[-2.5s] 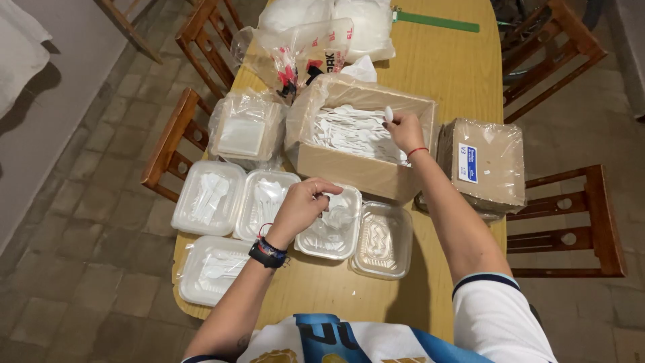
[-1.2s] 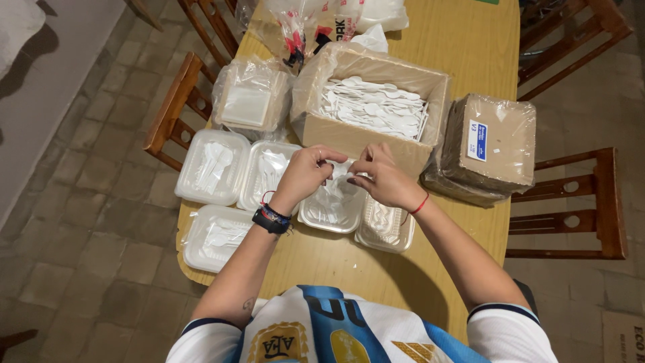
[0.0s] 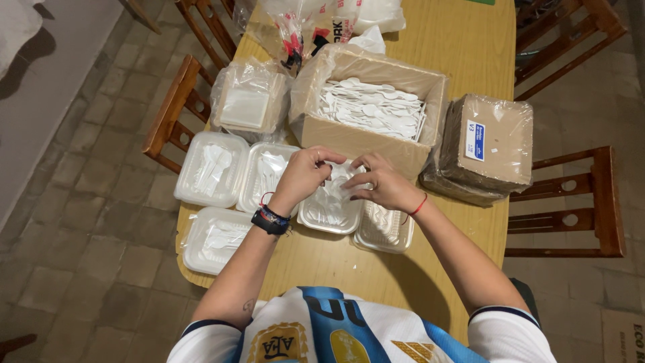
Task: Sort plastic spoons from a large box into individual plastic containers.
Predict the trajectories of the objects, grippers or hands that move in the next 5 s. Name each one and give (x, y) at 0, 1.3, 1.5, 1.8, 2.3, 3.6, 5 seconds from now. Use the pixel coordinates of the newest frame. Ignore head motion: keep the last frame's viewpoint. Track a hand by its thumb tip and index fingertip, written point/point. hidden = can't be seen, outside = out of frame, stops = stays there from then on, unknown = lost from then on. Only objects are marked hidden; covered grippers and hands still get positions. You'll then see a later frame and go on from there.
white plastic spoon: hidden (380, 94) (384, 135) (358, 166) (337, 180) hidden hidden
right hand: (354, 200)/(345, 189) (390, 76)/(387, 74) (406, 120)/(410, 115) (381, 156)/(381, 153) (347, 175)/(347, 169) (399, 90)/(397, 86) (391, 144)/(390, 142)

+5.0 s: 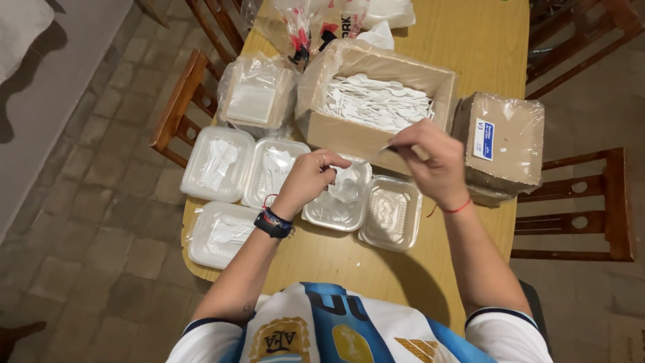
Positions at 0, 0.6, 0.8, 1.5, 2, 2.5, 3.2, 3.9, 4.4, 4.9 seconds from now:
white plastic spoon: (383, 150) (343, 175) (340, 179) (340, 185) hidden hidden hidden hidden hidden hidden
white plastic spoon: hidden hidden hidden hidden hidden hidden (413, 87) (351, 171) (342, 184) hidden
right hand: (397, 142)/(397, 140) (353, 175)/(353, 171) (350, 180)/(349, 176) (350, 189)/(342, 185) (378, 142)/(377, 138) (384, 117)/(382, 114) (421, 79)/(422, 79) (363, 172)/(369, 173) (346, 192)/(347, 189) (350, 207)/(341, 188)

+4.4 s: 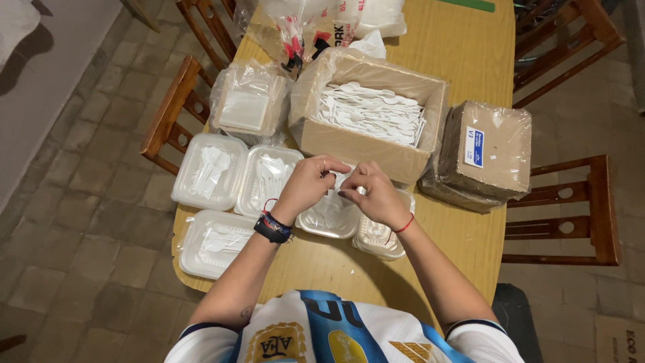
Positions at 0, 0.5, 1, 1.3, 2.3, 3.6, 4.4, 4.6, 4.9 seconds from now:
white plastic spoon: hidden hidden hidden hidden hidden (375, 111) (341, 178) (340, 183) (338, 190)
right hand: (343, 194)/(344, 191) (346, 208)/(337, 189) (340, 213)/(336, 199) (344, 214)/(342, 200) (331, 116)/(330, 112) (385, 99)/(390, 93) (352, 176)/(352, 165) (350, 184)/(350, 177) (350, 195)/(347, 193)

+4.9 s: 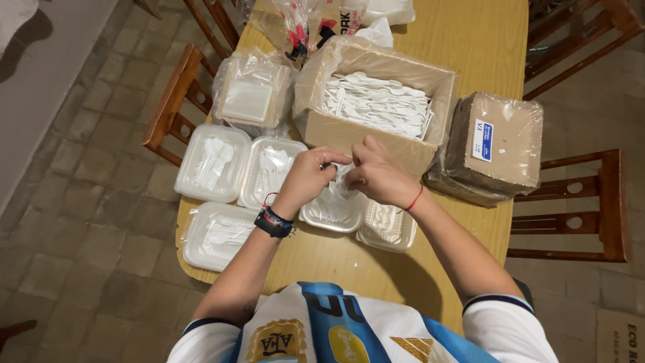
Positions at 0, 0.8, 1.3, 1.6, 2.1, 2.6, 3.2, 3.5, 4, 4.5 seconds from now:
white plastic spoon: hidden hidden hidden hidden hidden hidden hidden (380, 71) (371, 173) (346, 185)
right hand: (352, 190)/(349, 188) (353, 188)/(357, 190) (376, 183)/(367, 185) (377, 195)/(368, 195) (373, 194)/(371, 188) (363, 85)/(360, 82) (346, 85)/(349, 82) (389, 66)/(386, 59) (391, 166)/(388, 157) (358, 181)/(358, 175)

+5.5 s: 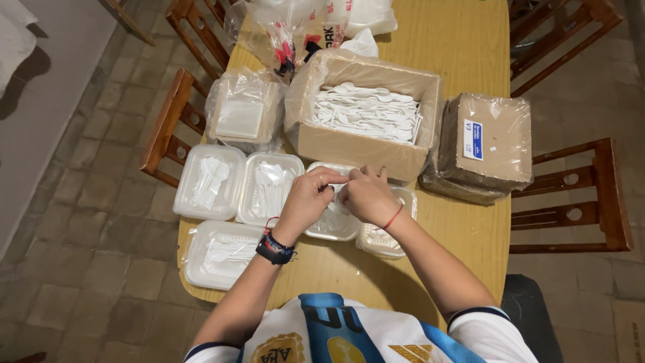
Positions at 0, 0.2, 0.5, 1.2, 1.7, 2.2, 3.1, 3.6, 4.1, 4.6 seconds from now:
white plastic spoon: hidden hidden hidden hidden (403, 115) (355, 195) (342, 201) hidden hidden hidden
right hand: (347, 204)/(347, 204) (352, 201)/(348, 205) (361, 188)/(356, 185) (349, 122)/(351, 117) (407, 107)/(405, 109) (367, 189)/(375, 187) (349, 208)/(351, 205) (392, 122)/(394, 122) (389, 130)/(396, 121) (398, 114)/(403, 120)

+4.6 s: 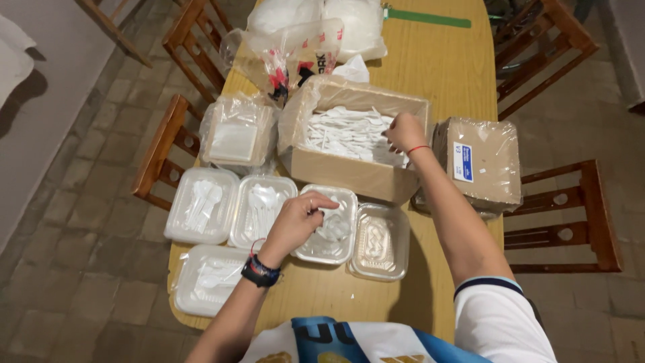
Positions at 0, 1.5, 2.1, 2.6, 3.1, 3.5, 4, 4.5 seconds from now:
white plastic spoon: (388, 136) (332, 222) (327, 228) hidden hidden hidden hidden hidden
right hand: (386, 135)/(391, 140) (340, 222)/(342, 217) (338, 249)/(333, 230) (345, 237)/(347, 234) (393, 149)/(396, 146) (369, 134)/(364, 134) (375, 138)/(373, 135) (388, 169)/(388, 132)

